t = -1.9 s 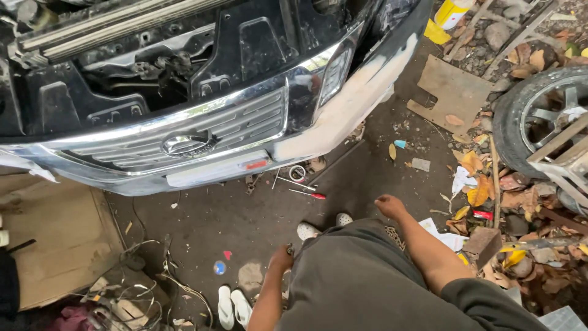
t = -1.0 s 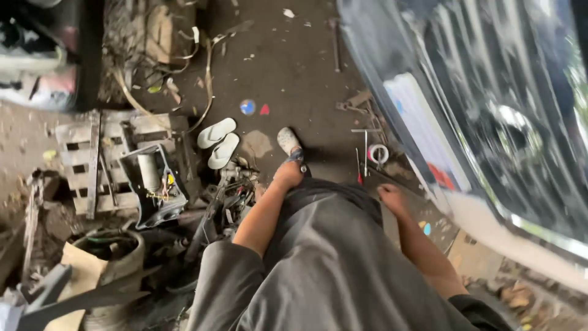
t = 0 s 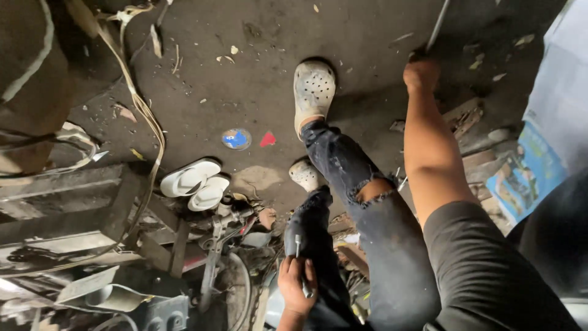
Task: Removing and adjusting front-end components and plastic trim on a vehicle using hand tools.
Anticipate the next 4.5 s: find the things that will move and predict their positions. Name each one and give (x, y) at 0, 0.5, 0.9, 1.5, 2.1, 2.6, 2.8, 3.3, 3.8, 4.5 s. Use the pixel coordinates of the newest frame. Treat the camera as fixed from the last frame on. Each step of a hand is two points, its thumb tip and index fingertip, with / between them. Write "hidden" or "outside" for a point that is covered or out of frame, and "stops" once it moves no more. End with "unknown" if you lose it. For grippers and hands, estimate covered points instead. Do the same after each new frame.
claw hammer: (437, 28) (414, 177) outside outside outside outside outside outside outside outside
Y-shaped metal socket wrench: (301, 268) (312, 318) outside outside outside outside outside outside outside outside
left hand: (307, 262)/(306, 263) (320, 319)/(313, 311) outside outside outside outside outside outside outside outside
right hand: (409, 54)/(414, 64) (386, 194)/(387, 201) outside outside outside outside outside outside outside outside

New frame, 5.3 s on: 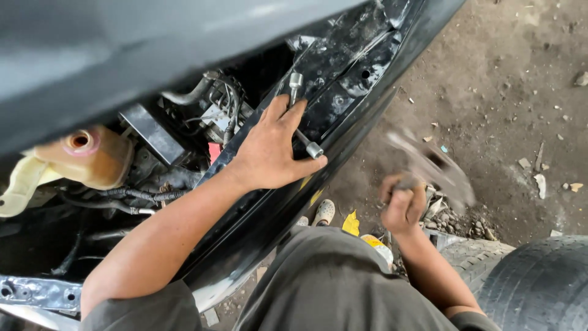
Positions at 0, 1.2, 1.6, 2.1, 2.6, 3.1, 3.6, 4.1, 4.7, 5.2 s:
claw hammer: (415, 175) (399, 132) (408, 133) (414, 112) (442, 107) (437, 141) (417, 205) (410, 232) (395, 194) (392, 144)
Y-shaped metal socket wrench: (297, 124) (297, 123) (298, 123) (298, 122) (299, 125) (304, 120) (371, 51) (365, 55) (284, 121) (289, 129)
left hand: (321, 162)/(297, 100) (320, 163)/(298, 101) (321, 162)/(299, 99) (321, 161)/(300, 97) (320, 159)/(300, 94) (327, 153)/(303, 92) (391, 85)/(361, 35) (387, 89)/(361, 40) (297, 150)/(280, 116) (284, 144)/(284, 121)
right hand: (399, 186)/(389, 177) (402, 157)/(393, 161) (414, 163)/(401, 158) (416, 141)/(414, 143) (424, 129)/(411, 134) (428, 160)/(410, 163) (407, 224)/(392, 223) (403, 246)/(387, 244) (388, 211)/(381, 201) (388, 164)/(386, 148)

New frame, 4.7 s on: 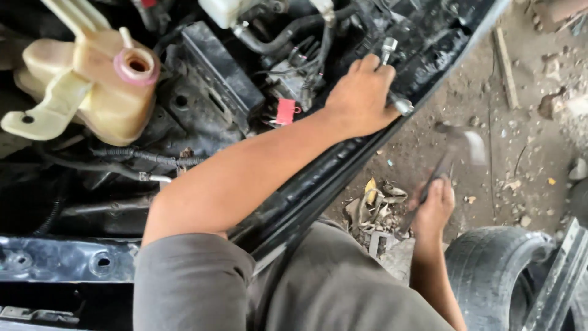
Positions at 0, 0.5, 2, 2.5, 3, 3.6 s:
claw hammer: (443, 165) (456, 120) outside hidden hidden hidden
Y-shaped metal socket wrench: (390, 83) (387, 92) (344, 69) (343, 71) (340, 73) (338, 67)
left hand: (399, 110)/(385, 78) (377, 107)/(380, 86) (335, 76)/(343, 65) (334, 76)/(342, 65) (334, 74)/(341, 63) (346, 61)/(348, 58)
right hand: (437, 180)/(424, 173) (454, 135)/(444, 124) outside unknown

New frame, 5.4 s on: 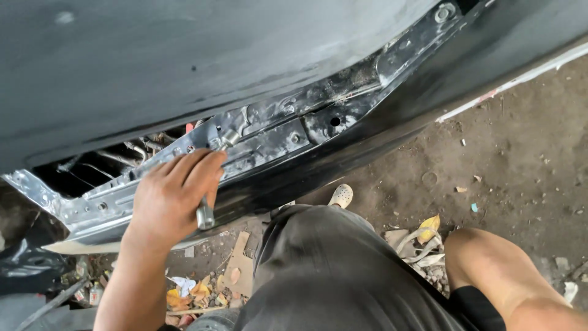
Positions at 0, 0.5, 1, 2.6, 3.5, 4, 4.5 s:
Y-shaped metal socket wrench: (211, 179) (244, 207) (219, 213) hidden (242, 123) (238, 132) (217, 134)
left hand: (213, 178)/(219, 154) (250, 203)/(251, 179) (231, 199)/(226, 175) unknown

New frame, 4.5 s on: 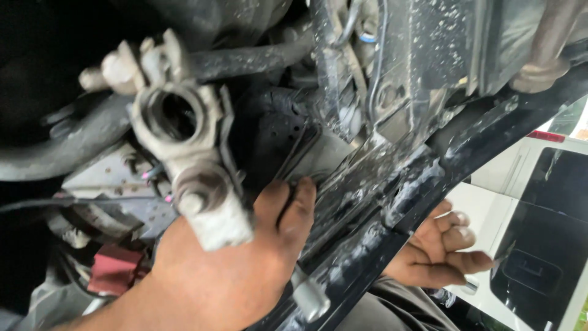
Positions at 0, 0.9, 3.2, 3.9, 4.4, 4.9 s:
Y-shaped metal socket wrench: (301, 280) (311, 257) outside outside outside outside
left hand: (276, 239)/(301, 187) (288, 225)/(310, 177) outside outside outside outside
right hand: (462, 285)/(490, 262) (457, 269)/(478, 236) unknown

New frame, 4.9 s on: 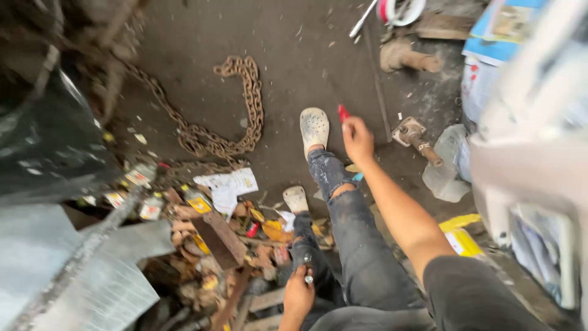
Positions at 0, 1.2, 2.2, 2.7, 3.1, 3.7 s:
Y-shaped metal socket wrench: (308, 271) outside outside outside outside outside
red-handled screwdriver: (345, 115) outside outside outside outside outside
left hand: (309, 270)/(307, 267) outside outside outside outside outside
right hand: (346, 126)/(348, 120) outside unknown

